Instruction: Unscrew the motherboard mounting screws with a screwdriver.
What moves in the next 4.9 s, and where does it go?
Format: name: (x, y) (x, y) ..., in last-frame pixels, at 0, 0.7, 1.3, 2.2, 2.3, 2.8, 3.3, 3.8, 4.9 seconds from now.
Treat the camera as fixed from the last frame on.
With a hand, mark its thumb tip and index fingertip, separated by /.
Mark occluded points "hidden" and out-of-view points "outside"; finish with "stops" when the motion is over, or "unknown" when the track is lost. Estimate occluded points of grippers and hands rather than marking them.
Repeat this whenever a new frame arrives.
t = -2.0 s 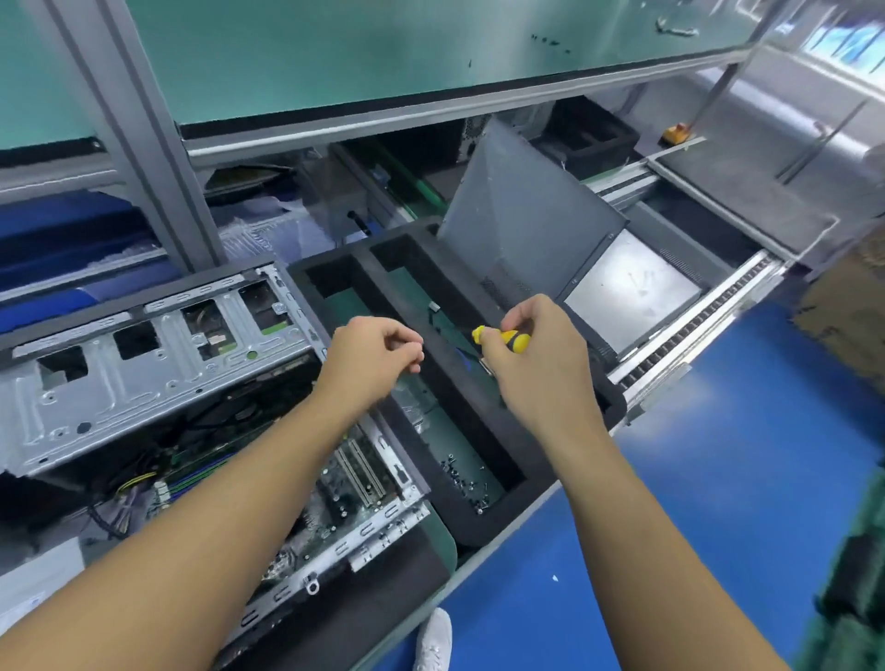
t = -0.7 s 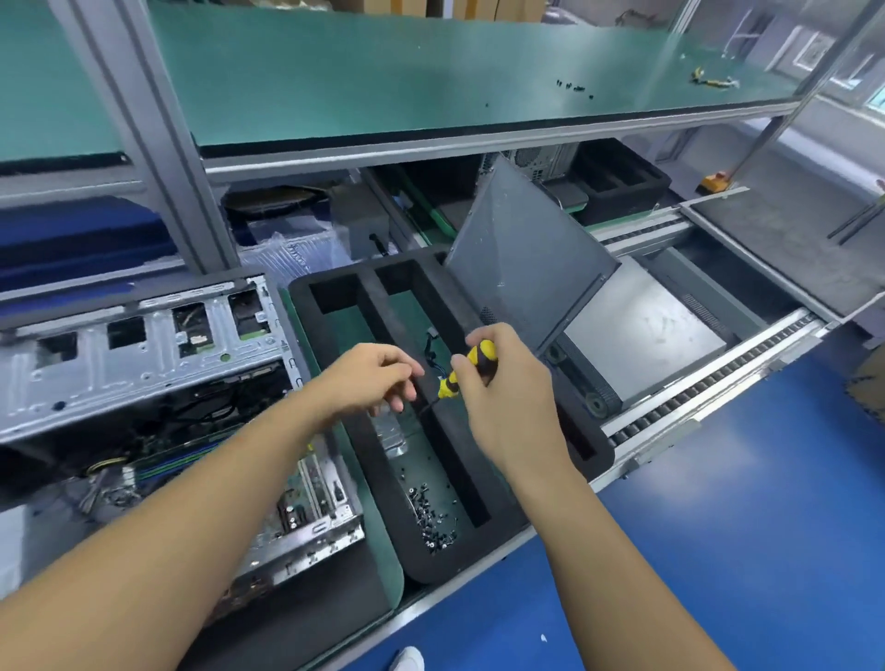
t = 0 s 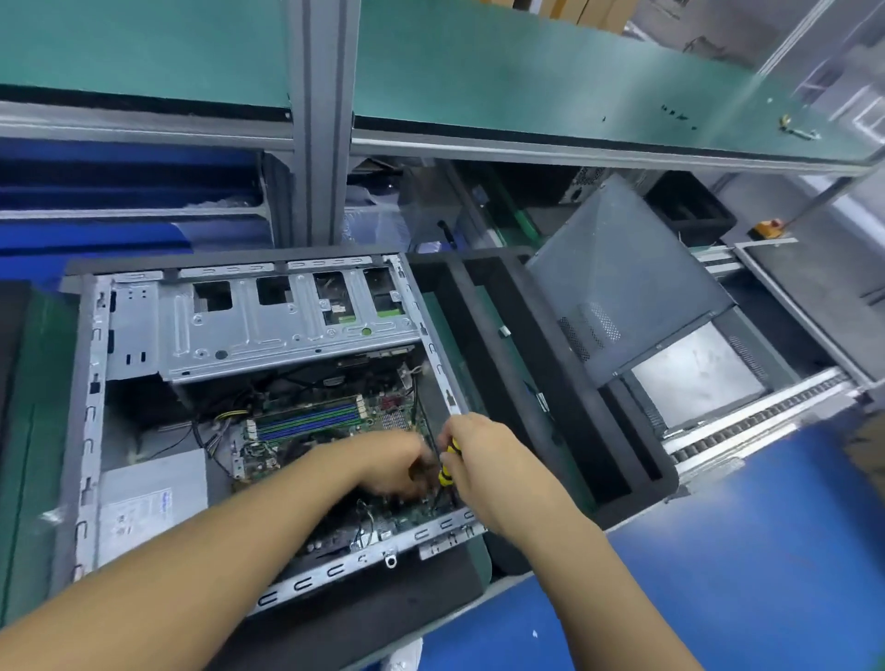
yellow and black screwdriver: (447, 473) (437, 488) (438, 490) (445, 487) (440, 493) (444, 487) stops
left hand: (416, 486)/(431, 487) (432, 505)/(426, 493) (440, 509)/(439, 492) (444, 518)/(435, 506) (450, 515)/(443, 506) (449, 514)/(448, 498) (449, 513)/(452, 489) stops
right hand: (448, 448)/(442, 442) (445, 465)/(436, 471) (442, 465)/(436, 471) (431, 488)/(420, 478) (424, 462)/(446, 462) (454, 485)/(448, 479) (445, 467)/(449, 464) (443, 458)/(457, 455) (441, 460)/(457, 453)

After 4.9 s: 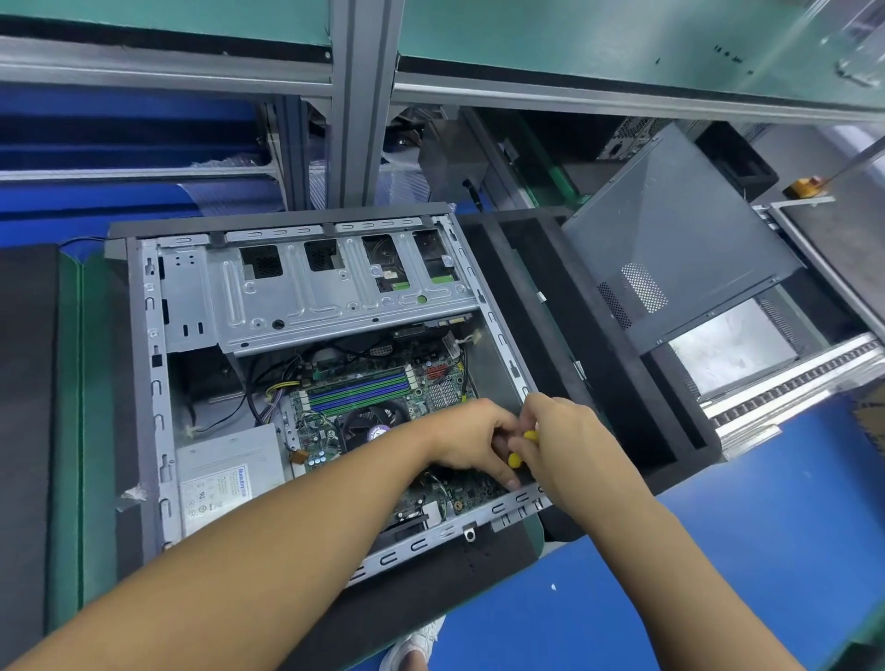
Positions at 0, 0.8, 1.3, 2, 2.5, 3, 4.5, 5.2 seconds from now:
right hand: (512, 433)/(528, 426) (518, 452)/(513, 441) (519, 453)/(520, 440) (507, 431)/(533, 430) (503, 430)/(535, 425) (505, 427)/(536, 426) (503, 425)/(522, 422) (516, 428)/(525, 422)

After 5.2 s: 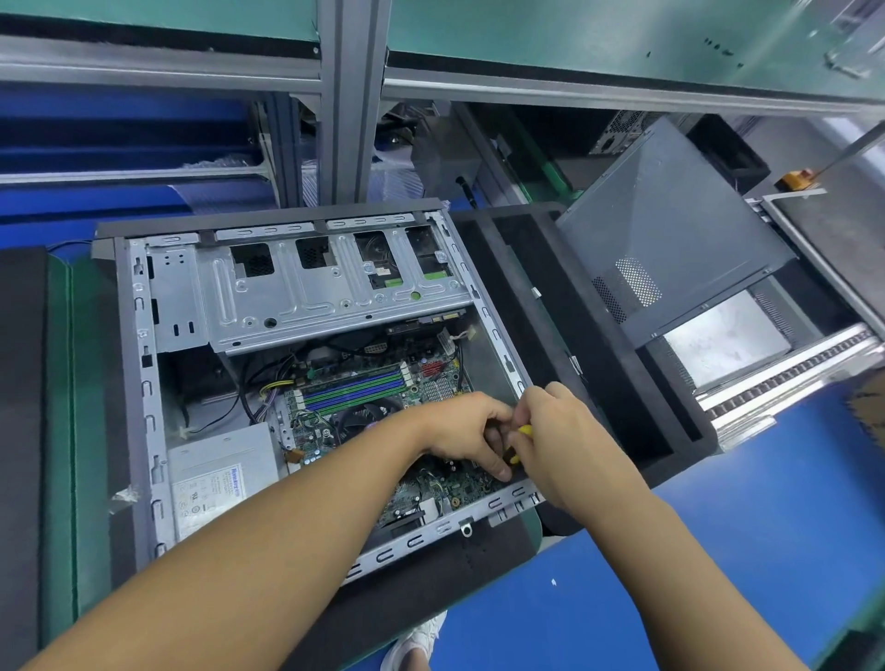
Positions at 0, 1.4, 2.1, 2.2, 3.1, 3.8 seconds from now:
yellow and black screwdriver: (517, 450) (513, 445) (527, 417) (529, 414) (553, 322) (710, 357)
left hand: (507, 474)/(511, 446) (509, 479)/(517, 448) (476, 480)/(490, 439) (477, 480)/(484, 451) (459, 375)/(476, 378) (609, 424)/(612, 439)
right hand: (511, 422)/(521, 416) (500, 424)/(520, 420) (549, 383)/(539, 386) (554, 380)/(543, 383) (570, 344)/(587, 341) (721, 370)/(711, 378)

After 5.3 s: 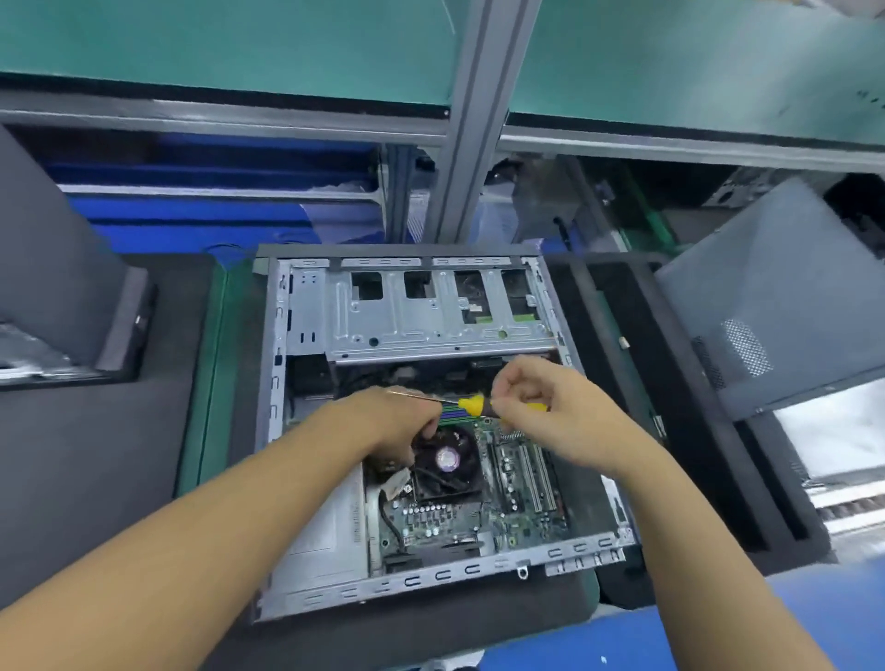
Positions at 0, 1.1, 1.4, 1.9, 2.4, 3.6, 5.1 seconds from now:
yellow and black screwdriver: (473, 404) (404, 487) (406, 483) (403, 494) (394, 513) (392, 501) (390, 501)
left hand: (409, 456)/(426, 433) (414, 381)/(432, 379) (413, 381)/(433, 381) (414, 380)/(434, 382) (394, 464)/(412, 455) (400, 531)/(372, 516) (397, 529)/(376, 500)
right hand: (493, 403)/(495, 402) (387, 512)/(421, 495) (388, 507)/(415, 491) (382, 520)/(409, 502) (392, 532)/(382, 523) (392, 517)/(373, 508) (366, 519)/(389, 488)

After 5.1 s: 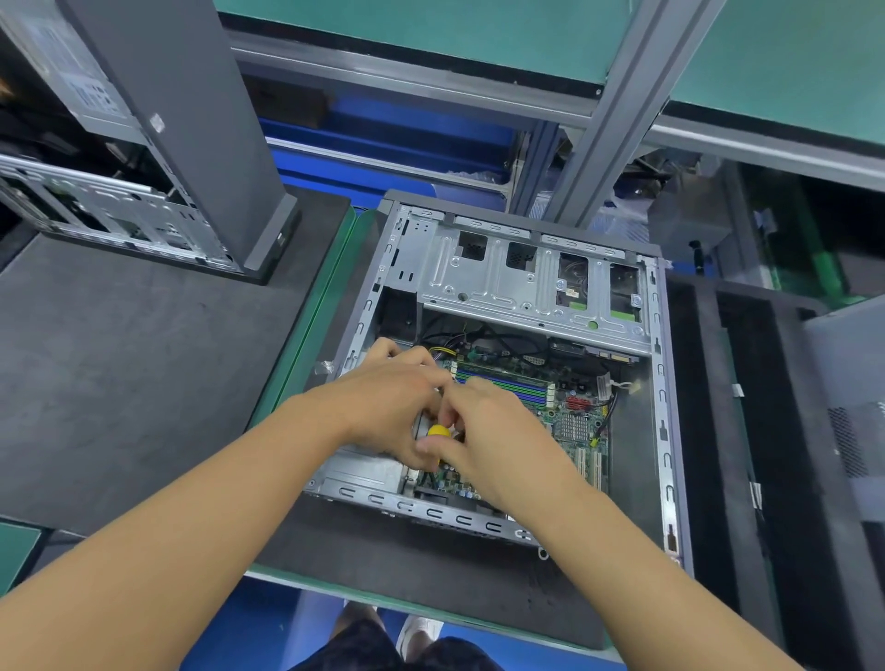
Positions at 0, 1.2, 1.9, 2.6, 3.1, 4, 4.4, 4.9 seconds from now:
right hand: (413, 442)/(440, 423) (442, 437)/(427, 424) (413, 436)/(433, 417) (438, 432)/(431, 426) (439, 430)/(432, 420) (441, 426)/(436, 416) (423, 431)/(444, 417) (421, 430)/(436, 416)

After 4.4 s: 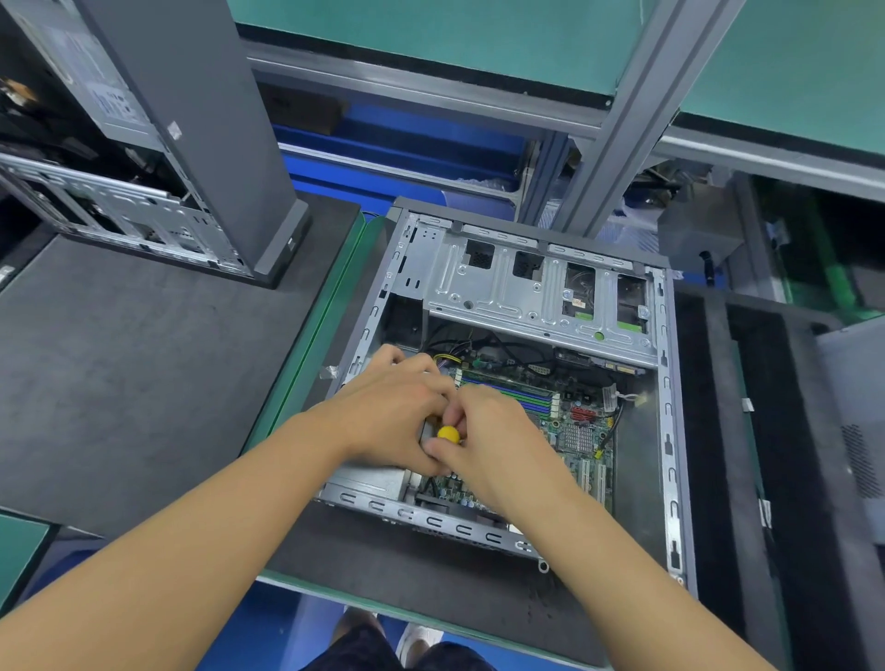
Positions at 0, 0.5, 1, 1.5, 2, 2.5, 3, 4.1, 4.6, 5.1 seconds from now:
yellow and black screwdriver: (447, 436) (445, 433) (450, 434) (451, 433) (464, 432) (462, 459) (579, 375) (586, 400) (508, 356) (484, 359)
left hand: (444, 463)/(429, 439) (456, 477)/(435, 434) (445, 466)/(435, 440) (445, 461)/(427, 436) (452, 466)/(434, 440) (440, 417)/(461, 400) (481, 420)/(491, 366) (432, 360)/(427, 373) (444, 400)/(443, 424) (437, 424)/(429, 422)
right hand: (426, 438)/(447, 425) (424, 437)/(439, 424) (442, 434)/(444, 422) (437, 437)/(443, 425) (451, 432)/(447, 426) (464, 427)/(465, 434) (622, 343)/(620, 352) (607, 371)/(616, 383) (507, 345)/(513, 343) (475, 351)/(482, 345)

